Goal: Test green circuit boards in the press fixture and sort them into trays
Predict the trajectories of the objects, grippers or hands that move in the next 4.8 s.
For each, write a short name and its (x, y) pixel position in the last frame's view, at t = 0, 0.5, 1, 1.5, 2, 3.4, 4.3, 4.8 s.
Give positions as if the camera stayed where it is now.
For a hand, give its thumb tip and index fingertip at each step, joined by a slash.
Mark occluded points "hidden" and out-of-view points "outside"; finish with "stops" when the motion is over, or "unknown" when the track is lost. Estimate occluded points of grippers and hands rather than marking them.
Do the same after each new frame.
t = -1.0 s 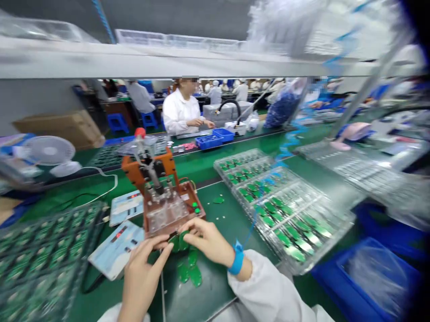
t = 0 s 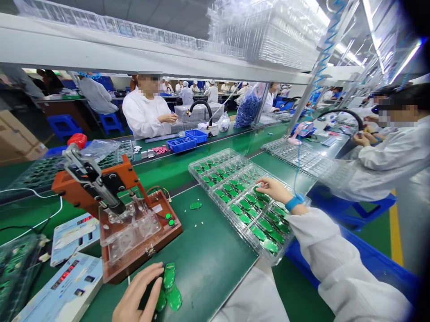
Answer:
red-handled press lever: (77, 140) (77, 140) (77, 140) (77, 140) (77, 140) (53, 213) (88, 218) (90, 217)
green oval circuit board: (161, 300) (161, 300) (159, 301) (128, 244) (127, 243) (122, 247) stops
green oval circuit board: (169, 275) (169, 275) (169, 282) (148, 230) (146, 231) stops
left hand: (159, 284)/(162, 273) (140, 289)/(144, 287) (159, 315)/(157, 302) (127, 249)/(126, 241) (125, 251)/(124, 247) (171, 270)/(176, 258) (116, 272)/(119, 278) (93, 285)/(90, 242)
right hand: (257, 189)/(257, 185) (192, 266)/(188, 262) (169, 292)/(164, 281) (145, 235)/(140, 230) (147, 239)/(143, 234) (76, 219)/(17, 211) (108, 230)/(74, 223) (106, 231)/(72, 225)

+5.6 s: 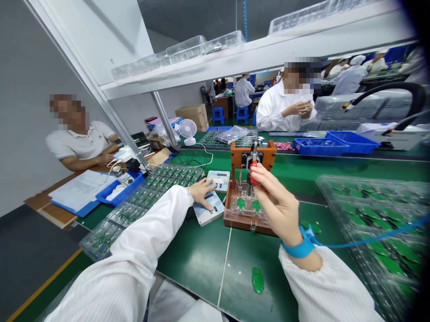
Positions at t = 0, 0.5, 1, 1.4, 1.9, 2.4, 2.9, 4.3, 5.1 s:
bunch of green circuit boards: hidden hidden hidden hidden hidden hidden hidden (172, 188) (189, 201)
left hand: (211, 212)/(216, 185) (212, 209)/(215, 182) (184, 190)/(184, 191) (191, 190)/(187, 192) (179, 185)/(175, 188) (182, 188)/(179, 189) (181, 186)/(178, 187) (174, 184)/(171, 184) (188, 196)/(188, 192)
right hand: (255, 189)/(251, 174) (253, 191)/(251, 176) (253, 191)/(250, 177) (253, 190)/(250, 178) (253, 191)/(250, 179) (254, 192)/(251, 179) (253, 192)/(251, 179) (253, 190)/(250, 178) (263, 242)/(263, 217)

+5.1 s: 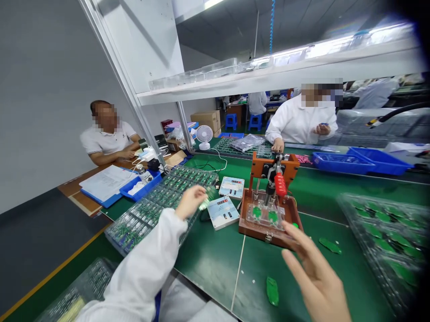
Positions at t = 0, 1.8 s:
bunch of green circuit boards: (204, 203) (284, 277)
left hand: (206, 198)/(205, 194) (187, 183)/(182, 183)

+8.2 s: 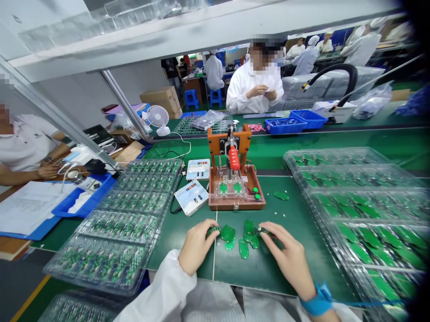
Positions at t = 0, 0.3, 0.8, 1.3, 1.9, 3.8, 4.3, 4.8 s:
red-handled press lever: (234, 158) (234, 158) (234, 158) (234, 161) (229, 108) stops
green oval circuit board: (223, 189) (223, 189) (223, 189) (223, 189) (223, 189) (405, 204) (386, 194) hidden
green oval circuit board: (237, 188) (237, 188) (237, 188) (237, 188) (237, 188) (398, 207) (380, 203) hidden
left hand: (218, 233)/(219, 230) (225, 231)/(223, 228) (216, 224)/(203, 239) stops
right hand: (261, 236)/(257, 230) (264, 235)/(252, 229) (263, 209)/(251, 197) (232, 172)/(226, 157) (240, 111)/(239, 108) (398, 194)/(397, 195) (380, 180)/(388, 186) (304, 239)/(296, 236)

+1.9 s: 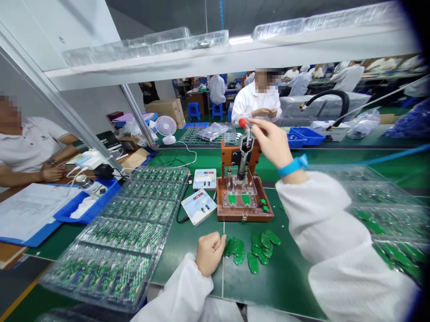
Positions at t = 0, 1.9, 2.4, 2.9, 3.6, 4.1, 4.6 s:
green oval circuit board: (232, 199) (410, 222) (390, 211) hidden hidden hidden hidden
green oval circuit board: (246, 199) (403, 224) (385, 219) hidden hidden hidden hidden
green oval circuit board: hidden hidden hidden (232, 238) (223, 241) (229, 201) (233, 199)
green oval circuit board: (273, 238) (273, 238) (273, 238) (273, 238) (273, 239) (258, 203) (247, 199)
right hand: (254, 127)/(252, 124) (402, 211)/(401, 213) (384, 197)/(392, 203) (319, 253)/(309, 249) (279, 246)/(266, 232) (260, 211)/(257, 204) (247, 204)/(244, 197)

